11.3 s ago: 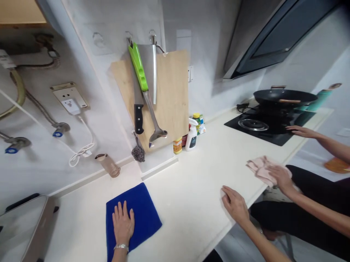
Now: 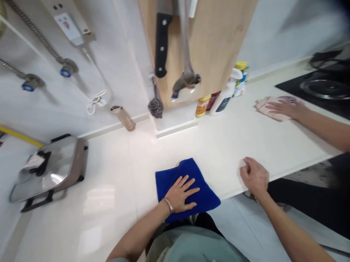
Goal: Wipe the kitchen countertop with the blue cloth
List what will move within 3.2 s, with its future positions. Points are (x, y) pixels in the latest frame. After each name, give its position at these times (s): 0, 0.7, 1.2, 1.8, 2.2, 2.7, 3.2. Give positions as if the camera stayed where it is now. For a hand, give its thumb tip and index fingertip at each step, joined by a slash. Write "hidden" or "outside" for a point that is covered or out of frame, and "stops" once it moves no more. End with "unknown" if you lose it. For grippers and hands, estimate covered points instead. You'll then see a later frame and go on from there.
blue cloth: (185, 191) (76, 248) (82, 227) (148, 166) (191, 151) (196, 151) (198, 166)
left hand: (195, 206)/(199, 189) (87, 232)/(83, 221) (92, 204)/(81, 207) (159, 159)/(152, 150) (207, 152)/(205, 139) (212, 151)/(209, 140) (175, 163)/(175, 152)
right hand: (245, 167)/(244, 160) (244, 170)/(242, 161) (242, 169)/(241, 160) (243, 167)/(242, 159) (243, 165)/(242, 158) (243, 165)/(242, 157) (217, 165)/(218, 154)

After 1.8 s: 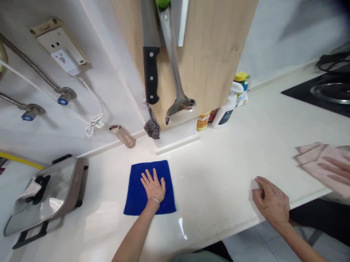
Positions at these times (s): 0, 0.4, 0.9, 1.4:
blue cloth: (150, 188) (196, 170) (201, 170) (204, 190)
left hand: (161, 179)/(154, 170) (214, 171)/(210, 156) (219, 170)/(214, 157) (178, 186)/(178, 173)
right hand: (258, 190)/(256, 179) (257, 188)/(255, 178) (258, 188)/(255, 178) (227, 188)/(227, 175)

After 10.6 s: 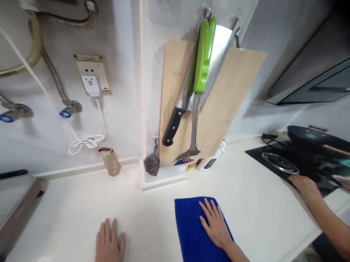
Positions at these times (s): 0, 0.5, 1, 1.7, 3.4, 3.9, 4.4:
blue cloth: (202, 230) (213, 203) (207, 209) (182, 255) (124, 197) (126, 185) (123, 198)
right hand: (203, 216)/(202, 201) (210, 189)/(211, 179) (202, 197)/(204, 187) (185, 243)/(187, 225) unknown

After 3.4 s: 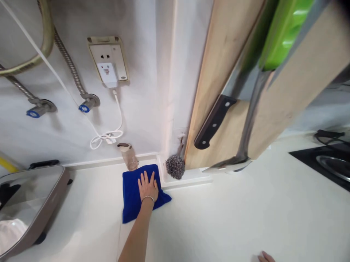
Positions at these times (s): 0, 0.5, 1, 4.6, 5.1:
blue cloth: (142, 193) (144, 181) (141, 194) (282, 201) outside
left hand: (154, 182)/(153, 173) (154, 170)/(153, 163) (155, 186)/(152, 176) unknown

